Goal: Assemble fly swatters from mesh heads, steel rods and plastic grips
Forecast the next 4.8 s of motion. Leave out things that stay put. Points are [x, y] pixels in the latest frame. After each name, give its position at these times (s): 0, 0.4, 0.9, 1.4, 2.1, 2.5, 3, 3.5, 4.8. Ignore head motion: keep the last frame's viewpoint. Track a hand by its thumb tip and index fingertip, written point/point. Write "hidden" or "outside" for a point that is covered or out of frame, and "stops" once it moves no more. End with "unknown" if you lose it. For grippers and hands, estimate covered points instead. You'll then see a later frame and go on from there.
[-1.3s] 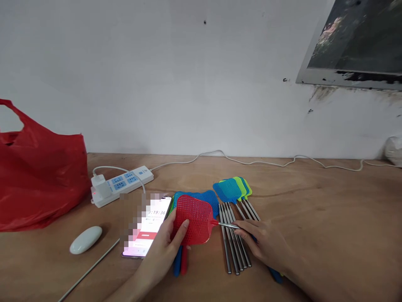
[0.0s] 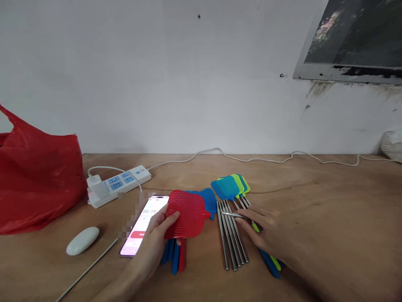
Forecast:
red mesh swatter head: [187, 215] [190, 224] [193, 229] [192, 225] [194, 222] [197, 225] [199, 219] [226, 177] [237, 175]
steel rod: [240, 216] [237, 225] [239, 232] [236, 230] [237, 230] [241, 235] [241, 230] [250, 220] [250, 236]
red plastic grip: [183, 256] [183, 256] [183, 256] [183, 256] [183, 256] [183, 256] [183, 256] [183, 252] [202, 253]
left hand: [184, 210]/[184, 213] [186, 219]/[187, 215] [188, 220]/[191, 220] [188, 217]/[188, 215] [200, 223]/[192, 212] [202, 227]/[194, 220] [190, 216]/[191, 211] [188, 228]/[179, 240] [204, 265]/[212, 257]
right hand: [240, 218]/[235, 215] [237, 229]/[231, 224] [241, 234]/[227, 223] [237, 233]/[223, 225] [233, 230]/[227, 230] [231, 235]/[223, 233] [230, 230]/[223, 228] [242, 204]/[234, 214] [241, 204]/[236, 217]

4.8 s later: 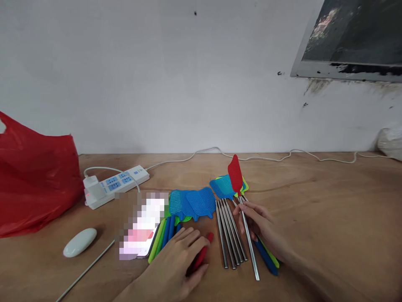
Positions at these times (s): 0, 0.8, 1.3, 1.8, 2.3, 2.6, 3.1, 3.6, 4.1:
red mesh swatter head: [236, 174] [263, 175] [269, 172] [264, 189] [258, 186] [244, 169] [225, 181] [221, 188] [224, 186]
steel rod: [248, 235] [234, 220] [233, 217] [230, 223] [232, 223] [254, 215] [241, 211] stops
red plastic grip: [201, 253] [208, 250] [208, 246] [206, 245] [209, 254] [265, 258] [269, 257] [271, 257] [267, 256]
left hand: [203, 264]/[211, 256] [207, 256]/[213, 251] [206, 250]/[210, 244] [210, 250]/[212, 249] [210, 244]/[215, 242] [200, 240]/[208, 228] [194, 229]/[191, 208] [194, 233]/[197, 240] [195, 236]/[199, 241]
right hand: [239, 203]/[235, 216] [245, 197]/[241, 203] [242, 202]/[237, 206] [232, 218]/[229, 224] [233, 215]/[232, 225] [246, 197]/[243, 207] [239, 212]/[234, 202] [242, 215]/[235, 205] [242, 215]/[235, 206]

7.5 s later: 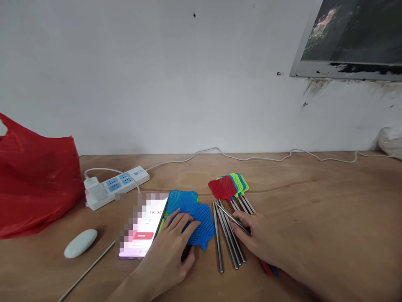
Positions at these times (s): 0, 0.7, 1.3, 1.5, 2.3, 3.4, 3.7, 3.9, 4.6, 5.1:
blue mesh swatter head: [199, 224] [200, 230] [200, 229] [200, 230] [190, 217] [189, 215] [189, 215] [190, 213] [193, 210] [194, 212]
steel rod: [236, 221] [236, 221] [236, 220] [236, 221] [225, 240] [226, 236] [226, 236] [227, 234] [230, 230] [231, 231]
left hand: [189, 245]/[204, 226] [197, 252]/[199, 222] [201, 254]/[199, 223] [202, 250]/[198, 223] [196, 228]/[185, 206] [194, 225]/[183, 207] [195, 225]/[184, 208] [193, 224]/[184, 208] [186, 219]/[183, 206] [185, 219]/[183, 207]
right hand: [233, 223]/[235, 229] [232, 223]/[233, 228] [233, 223]/[234, 229] [233, 222]/[235, 229] [226, 241]/[247, 254] [228, 237]/[250, 248] [227, 237]/[249, 250] [227, 233]/[249, 248] [228, 232]/[248, 246] [227, 231]/[244, 247]

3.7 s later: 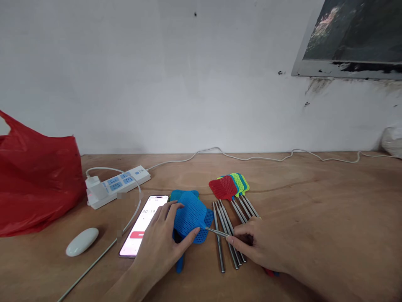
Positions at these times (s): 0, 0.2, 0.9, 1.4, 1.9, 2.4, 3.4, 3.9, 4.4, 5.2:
blue mesh swatter head: [190, 215] [190, 213] [194, 210] [194, 212] [195, 213] [195, 212] [200, 196] [202, 190] stops
steel rod: [226, 236] [227, 234] [231, 230] [231, 231] [231, 230] [232, 231] [235, 221] [237, 217] stops
blue plastic grip: [180, 263] [180, 263] [180, 263] [180, 263] [180, 263] [180, 263] [179, 250] [182, 253] [182, 246] [192, 233]
blue mesh swatter head: [203, 228] [203, 228] [203, 228] [203, 228] [203, 228] [203, 228] [203, 228] [203, 228] [198, 219] [199, 220]
left hand: [195, 225]/[185, 208] [193, 224]/[185, 208] [186, 218]/[184, 205] [185, 219]/[183, 207] [185, 220]/[184, 211] [186, 222]/[185, 211] [187, 230]/[183, 239] [182, 241]/[175, 251] [184, 246]/[174, 255] [198, 236]/[197, 232]

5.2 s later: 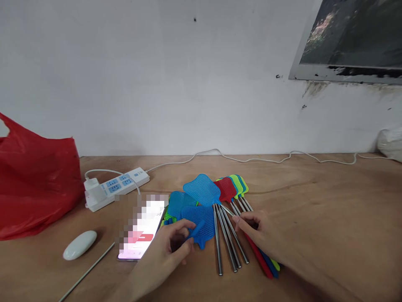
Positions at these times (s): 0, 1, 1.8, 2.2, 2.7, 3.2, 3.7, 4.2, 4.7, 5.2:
blue mesh swatter head: [202, 190] [202, 186] [273, 177] [271, 184] [280, 194] [280, 195] [269, 202] [272, 198] [270, 204] [275, 198]
steel rod: [236, 217] [239, 219] [237, 219] [234, 226] [230, 222] [231, 224] [226, 227] [228, 222] [228, 226] [233, 220]
blue plastic grip: [191, 235] [183, 239] [188, 244] [189, 246] [191, 245] [192, 248] [193, 248] [195, 241] [197, 243] [202, 238]
left hand: [197, 239]/[196, 234] [198, 232]/[196, 246] [202, 243]/[197, 250] [202, 244]/[202, 249] [203, 244]/[200, 256] [203, 248]/[201, 256] [204, 248]/[203, 251] [204, 241]/[198, 258] [203, 246]/[203, 252] [204, 243]/[201, 255]
right hand: [233, 217]/[241, 236] [235, 213]/[232, 230] [237, 214]/[235, 218] [239, 205]/[233, 217] [240, 207]/[237, 218] [238, 212]/[236, 223] [231, 222]/[228, 224] [237, 209]/[233, 217] [231, 221]/[224, 228] [237, 210]/[231, 220]

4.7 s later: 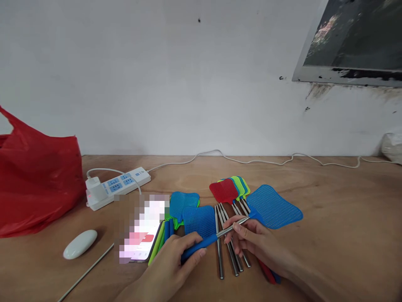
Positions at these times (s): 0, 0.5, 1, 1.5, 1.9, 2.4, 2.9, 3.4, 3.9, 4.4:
blue mesh swatter head: [273, 207] [279, 201] [280, 200] [243, 173] [220, 183] [216, 190] [220, 191] stops
steel rod: [230, 228] [235, 223] [235, 223] [253, 218] [241, 216] [236, 217] stops
blue plastic grip: [199, 246] [205, 240] [204, 241] [265, 266] [276, 268] [269, 270] [266, 277] stops
left hand: [205, 249]/[204, 254] [206, 245]/[202, 257] [204, 246]/[201, 255] [207, 249]/[205, 262] [208, 251]/[204, 265] [208, 252]/[201, 269] [208, 253]/[201, 269] [207, 253]/[201, 269] [201, 250]/[207, 250] [199, 246]/[204, 229]
right hand: [234, 223]/[226, 231] [240, 212]/[233, 222] [240, 218]/[232, 224] [247, 202]/[247, 218] [237, 215]/[236, 211] [238, 226]/[234, 218] [239, 227]/[233, 224] [234, 231]/[237, 236] [237, 237]/[239, 239] [238, 237]/[240, 240]

